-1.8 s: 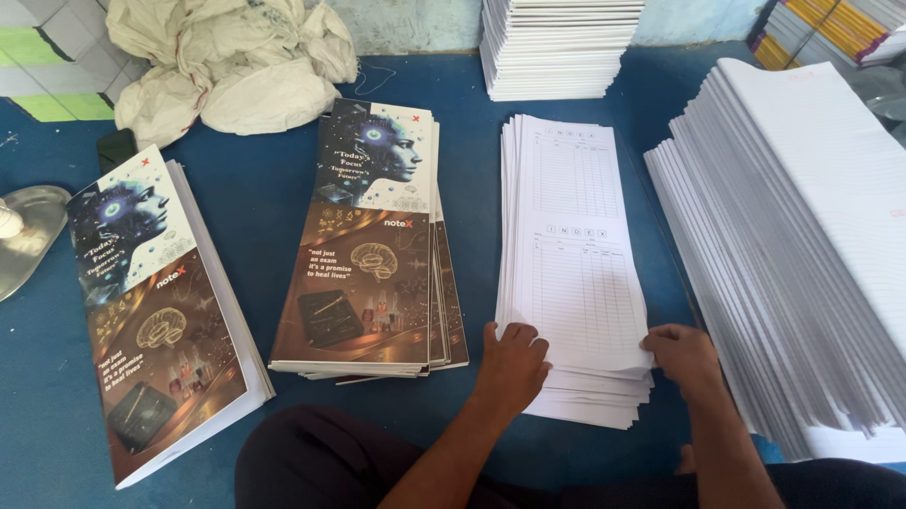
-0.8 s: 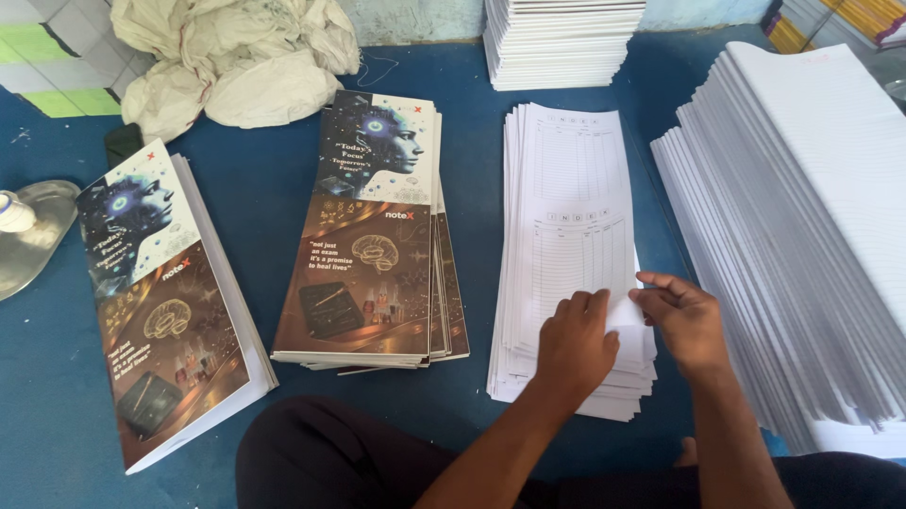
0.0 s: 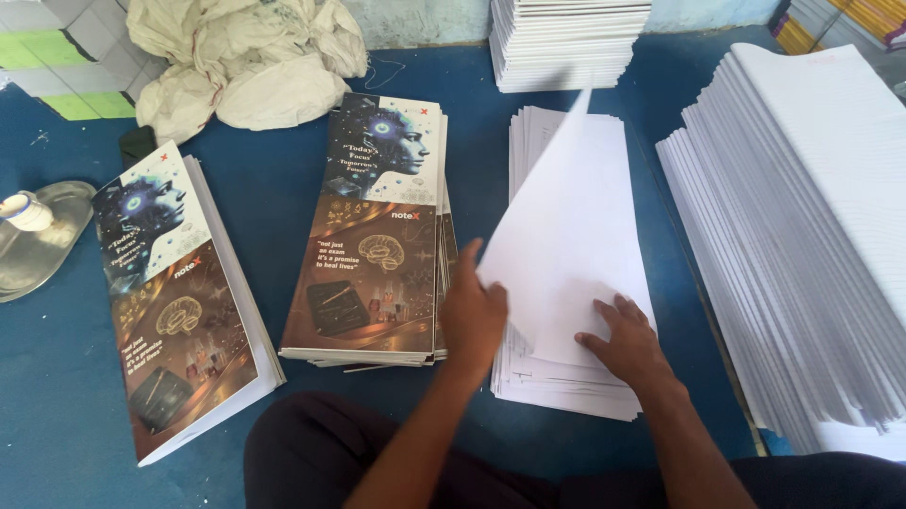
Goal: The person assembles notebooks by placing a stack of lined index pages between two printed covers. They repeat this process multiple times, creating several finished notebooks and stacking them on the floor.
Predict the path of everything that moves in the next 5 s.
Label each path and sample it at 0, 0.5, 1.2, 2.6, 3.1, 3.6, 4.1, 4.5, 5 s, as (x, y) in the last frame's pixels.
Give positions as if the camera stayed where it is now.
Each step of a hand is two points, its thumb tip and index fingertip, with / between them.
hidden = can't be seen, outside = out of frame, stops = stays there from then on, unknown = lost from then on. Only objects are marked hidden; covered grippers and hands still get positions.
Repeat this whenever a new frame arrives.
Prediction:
folded white index sheet: (563, 238) (541, 236) (532, 249) (554, 249) stops
folded bundle of ruled pages: (849, 177) (849, 177) (849, 177) (849, 177) (849, 177) (885, 200) outside outside outside
left hand: (497, 288)/(473, 242) (440, 319)/(431, 325) (412, 362)/(402, 345) (440, 307)/(433, 299) (442, 303)/(438, 294) (481, 299)/(479, 288) (824, 363)/(745, 324) (842, 351)/(841, 346) (767, 320)/(769, 327)
right hand: (579, 337)/(599, 302) (586, 344)/(606, 308) (597, 364)/(608, 323) (863, 197)/outside (868, 283)/outside (850, 272)/(884, 251) (785, 256)/(829, 248) (794, 257)/(842, 249) (894, 263)/outside

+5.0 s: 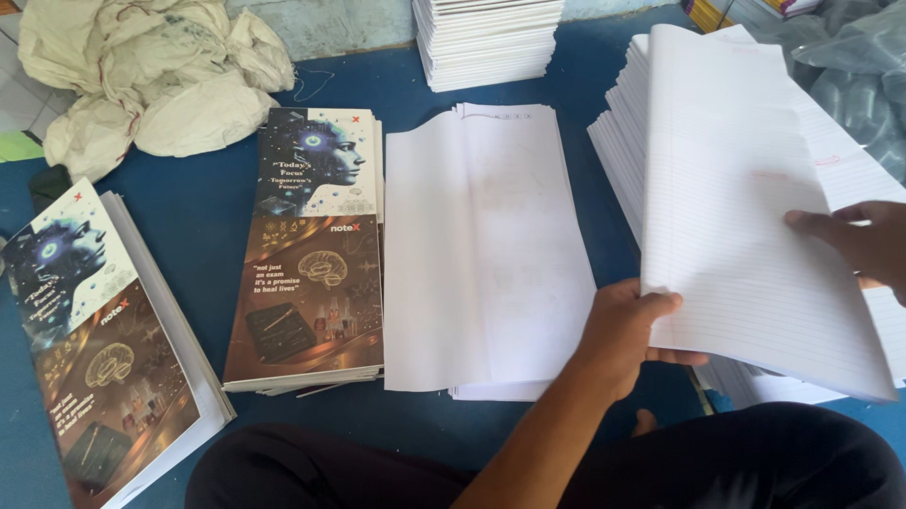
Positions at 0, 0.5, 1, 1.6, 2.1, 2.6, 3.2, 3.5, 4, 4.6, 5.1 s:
folded white index sheet: (487, 247) (487, 247) (487, 247) (455, 248) (451, 247) (439, 240) (490, 229) (517, 222) (503, 229) stops
folded bundle of ruled pages: (739, 198) (722, 199) (680, 177) (558, 205) (538, 223) (523, 221) (533, 214) hidden hidden hidden hidden
left hand: (677, 294)/(684, 299) (629, 298)/(637, 300) (479, 302)/(471, 313) (406, 366)/(358, 343) (397, 357)/(380, 328) (412, 326)/(384, 269) (452, 280)/(465, 253) (467, 294)/(463, 281) (429, 265)/(442, 264) (437, 265)/(442, 258) (425, 211)/(438, 209)
right hand: (791, 225)/(831, 244) (774, 216)/(781, 210) (738, 207)/(747, 185) (621, 226)/(626, 195) (595, 247)/(598, 227) (574, 243)/(580, 221) (566, 245)/(570, 223) (564, 241)/(563, 224) (549, 254)/(546, 230) (543, 265)/(539, 234) (543, 263)/(536, 240)

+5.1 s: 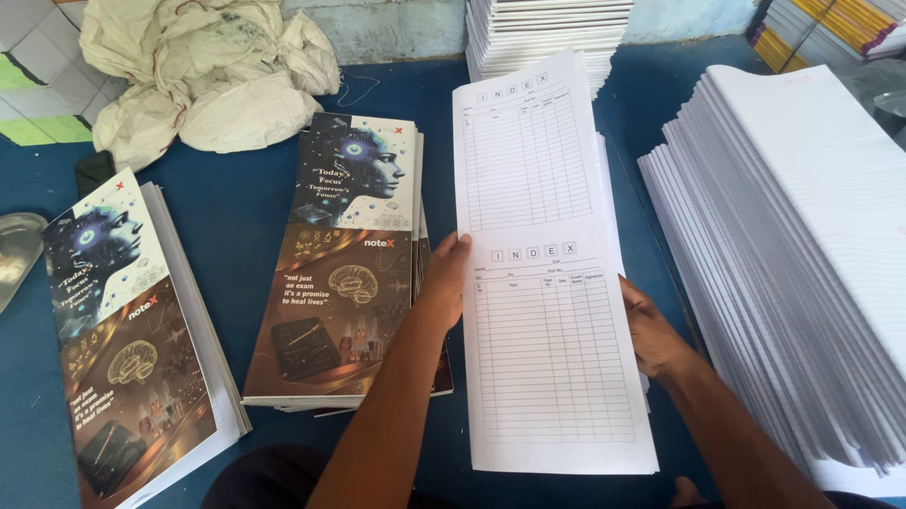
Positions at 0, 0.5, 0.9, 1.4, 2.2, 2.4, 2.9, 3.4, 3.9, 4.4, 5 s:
folded white index sheet: (545, 263) (548, 268) (544, 269) (543, 269) (546, 274) (539, 271) (556, 274) (561, 264) (553, 263) (570, 285) (565, 290)
left hand: (467, 236)/(479, 233) (473, 243)/(466, 224) (461, 234)/(477, 235) (461, 233)/(481, 236) (487, 243)/(489, 247) (496, 252)/(495, 249) (512, 252)/(514, 245) (517, 247)/(518, 240) (515, 248)/(514, 245) (512, 335)/(514, 335) (503, 340)/(498, 340)
right hand: (589, 303)/(581, 276) (590, 298)/(582, 275) (589, 304)/(579, 277) (589, 304)/(578, 282) (588, 298)/(572, 287) (582, 297)/(570, 283) (634, 272)/(592, 276) (643, 264)/(597, 259) (588, 280)/(590, 266) (597, 290)/(605, 281) (597, 297)/(600, 286)

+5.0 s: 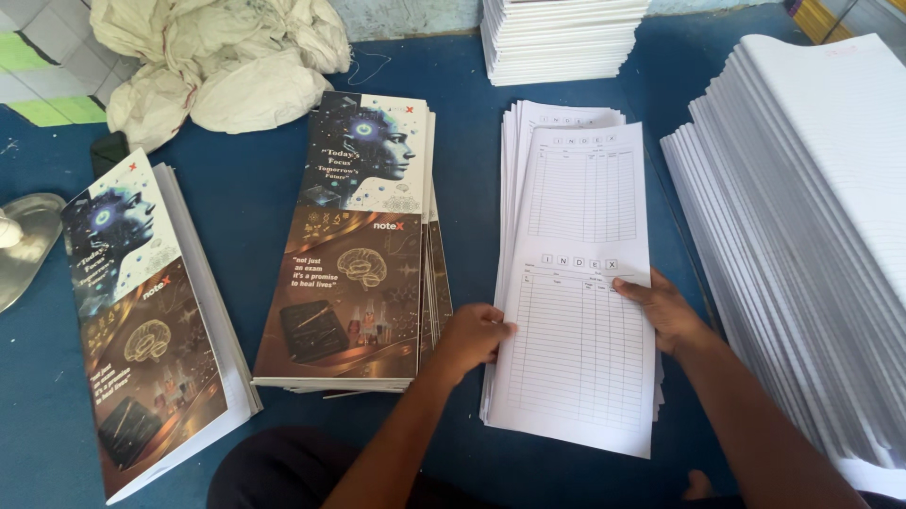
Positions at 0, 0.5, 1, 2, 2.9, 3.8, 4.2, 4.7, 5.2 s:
folded white index sheet: (579, 274) (578, 273) (579, 272) (574, 271) (571, 273) (539, 258) (516, 248) (508, 245) (518, 232)
printed noteX notebook cover: (357, 222) (352, 224) (365, 230) (370, 222) (369, 220) (387, 237) (391, 232) (404, 224) (409, 216)
left hand: (514, 325)/(509, 324) (409, 354)/(398, 308) (391, 375)/(397, 338) (392, 312)/(391, 331) (420, 369)/(416, 335) (400, 320)/(393, 323) (428, 343)/(420, 342) (362, 263)/(327, 250) (333, 255)/(335, 238)
right hand: (612, 282)/(616, 270) (613, 280)/(616, 269) (615, 280)/(618, 265) (610, 281)/(615, 264) (606, 285)/(610, 267) (574, 271)/(578, 252) (537, 249)/(540, 233) (524, 245)/(527, 228) (527, 237)/(527, 217)

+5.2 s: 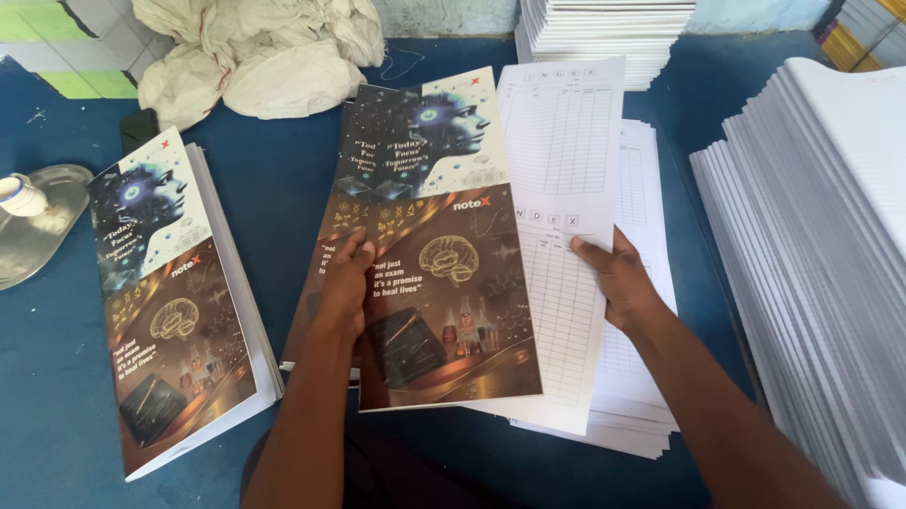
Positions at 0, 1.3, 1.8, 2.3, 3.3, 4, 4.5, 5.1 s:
folded white index sheet: (561, 236) (656, 228) hidden hidden hidden hidden hidden hidden
printed noteX notebook cover: (444, 212) (561, 239) (582, 235) (585, 232) (587, 232) (586, 228) (580, 234) (579, 236)
left hand: (368, 246)/(369, 229) (468, 231)/(490, 242) (492, 225)/(511, 233) (494, 222)/(513, 230) (509, 219)/(522, 224) (509, 225)/(520, 232) (517, 231)/(521, 234) (516, 233)/(519, 234)
right hand: (572, 241)/(570, 221) (629, 259)/(623, 232) (640, 267)/(636, 235) (641, 273)/(636, 256) (645, 278)/(640, 264) (641, 293)/(652, 265) (641, 285)/(639, 264) (657, 251)/(647, 237)

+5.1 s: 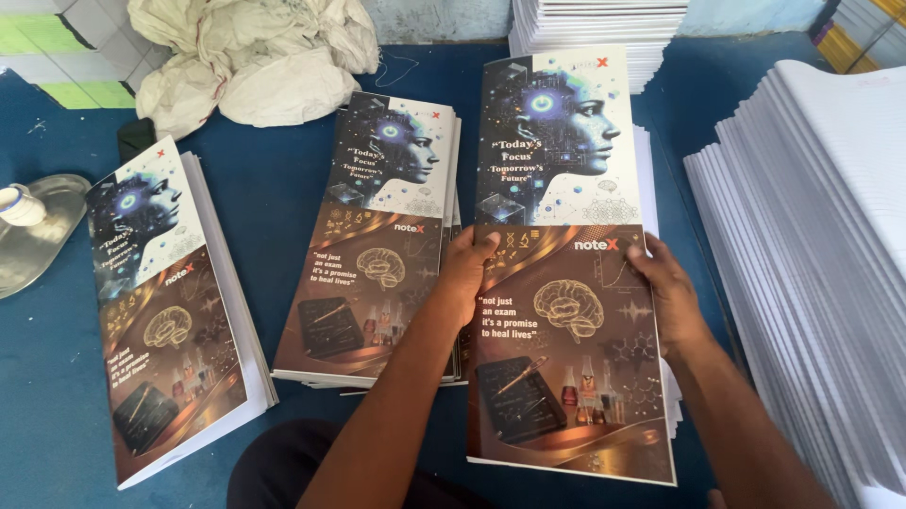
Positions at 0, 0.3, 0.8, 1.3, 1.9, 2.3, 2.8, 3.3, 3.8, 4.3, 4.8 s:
printed noteX notebook cover: (561, 238) (563, 247) (561, 243) (486, 207) (254, 181) (121, 207) (110, 264) (149, 282) (156, 279) (164, 281) (167, 280)
left hand: (499, 235)/(502, 236) (503, 239)/(508, 243) (506, 285)/(503, 260) (431, 253)/(422, 215) (197, 236)/(181, 192) (74, 269)/(54, 224) (73, 321)/(66, 293) (117, 329)/(116, 316) (122, 324)/(121, 318) (134, 328)/(124, 333) (142, 329)/(123, 335)
right hand: (634, 251)/(627, 238) (622, 266)/(618, 243) (621, 252)/(617, 226) (546, 222)/(538, 206) (351, 243)/(361, 219) (252, 309)/(254, 278) (223, 332)/(218, 303) (240, 344)/(243, 329) (244, 344)/(248, 322) (251, 343)/(260, 318) (248, 345)/(257, 324)

